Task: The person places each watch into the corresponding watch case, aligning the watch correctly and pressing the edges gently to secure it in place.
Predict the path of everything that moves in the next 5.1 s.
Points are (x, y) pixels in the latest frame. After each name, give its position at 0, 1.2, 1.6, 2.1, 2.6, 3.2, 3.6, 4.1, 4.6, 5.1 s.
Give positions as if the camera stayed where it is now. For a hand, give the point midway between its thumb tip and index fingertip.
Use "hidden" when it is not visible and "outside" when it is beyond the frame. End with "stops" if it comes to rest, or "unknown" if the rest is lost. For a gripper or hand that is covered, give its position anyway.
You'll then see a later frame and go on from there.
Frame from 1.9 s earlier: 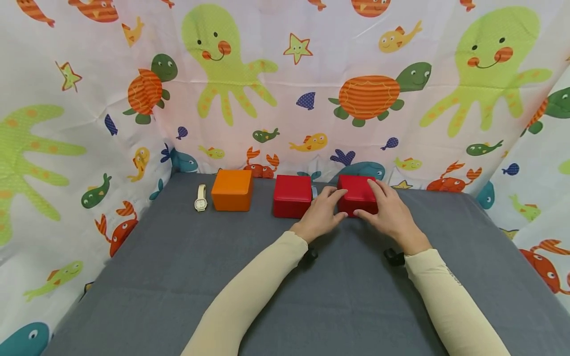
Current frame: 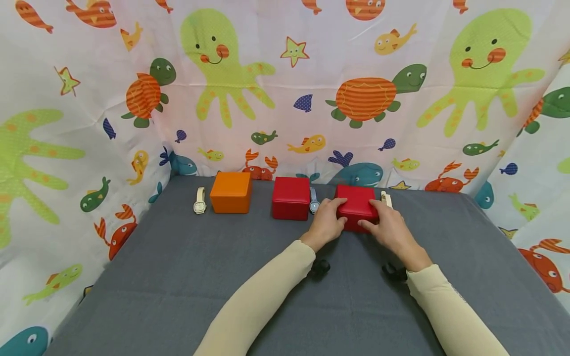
left hand: (348, 208) (341, 219) stops
right hand: (365, 212) (368, 218) (367, 217) (366, 218) (362, 222) (362, 225) (365, 226) (367, 225) (370, 214) (370, 197)

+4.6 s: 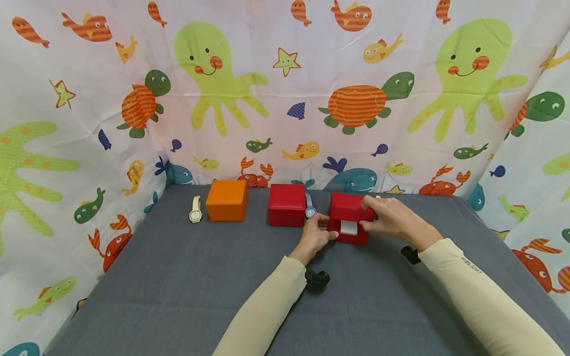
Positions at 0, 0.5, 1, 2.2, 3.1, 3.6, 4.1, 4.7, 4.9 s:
left hand: (335, 226) (335, 225) (334, 225) (335, 226) (346, 220) (349, 220) (350, 222) (354, 220) (354, 218)
right hand: (364, 218) (364, 201) (365, 185) (365, 179) (386, 202) (382, 211) stops

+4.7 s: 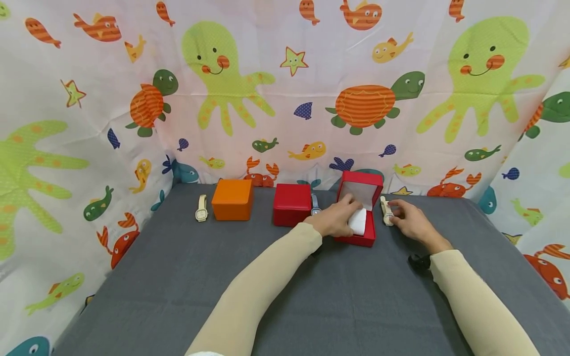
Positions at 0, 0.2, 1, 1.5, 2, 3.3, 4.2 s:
cream-strap gold watch: (387, 215) (387, 213) (381, 222) (365, 222) (357, 222) (349, 218) (348, 214)
white watch cushion: (358, 222) (358, 220) (362, 222) (351, 231) (348, 233) (340, 220) (339, 214)
left hand: (360, 221) (360, 220) (360, 219) (349, 227) (348, 230) (336, 220) (336, 215)
right hand: (389, 210) (389, 208) (381, 214) (366, 213) (357, 215) (348, 222) (352, 218)

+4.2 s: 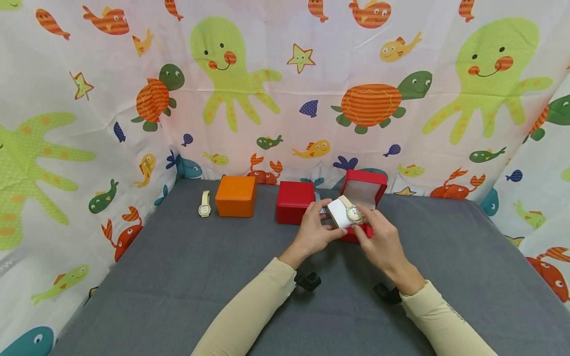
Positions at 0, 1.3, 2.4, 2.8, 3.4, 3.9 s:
cream-strap gold watch: (353, 213) (351, 225) (354, 229) (350, 229) stops
white watch cushion: (343, 213) (343, 221) (349, 227) stops
left hand: (340, 214) (340, 219) (347, 225) stops
right hand: (356, 217) (353, 224) (355, 229) (353, 228) stops

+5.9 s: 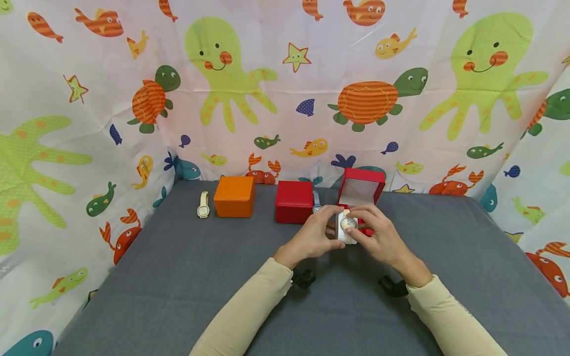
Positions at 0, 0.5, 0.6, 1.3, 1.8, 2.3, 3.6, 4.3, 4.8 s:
cream-strap gold watch: (347, 223) (346, 222) (345, 222) (354, 212) (358, 209) (360, 210) (358, 217) stops
white watch cushion: (346, 228) (346, 226) (345, 226) (354, 216) (358, 213) (359, 214) (358, 220) stops
left hand: (347, 227) (344, 225) (344, 225) (352, 214) (357, 211) (359, 213) (345, 220) stops
right hand: (348, 225) (348, 230) (349, 229) (357, 217) (362, 214) (362, 215) (379, 180) (374, 181) (374, 196)

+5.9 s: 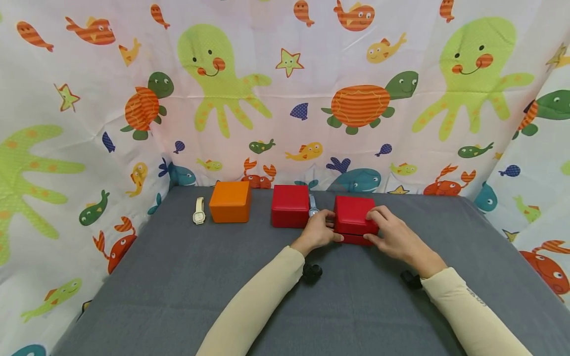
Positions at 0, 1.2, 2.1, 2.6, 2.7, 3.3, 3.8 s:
red watch box: (355, 220) (359, 218) (380, 207) (385, 204) stops
left hand: (341, 226) (344, 219) (366, 206) (372, 204) (372, 204) (349, 215) (314, 216)
right hand: (366, 229) (376, 222) (398, 209) (404, 206) (405, 206) (400, 204) (351, 209)

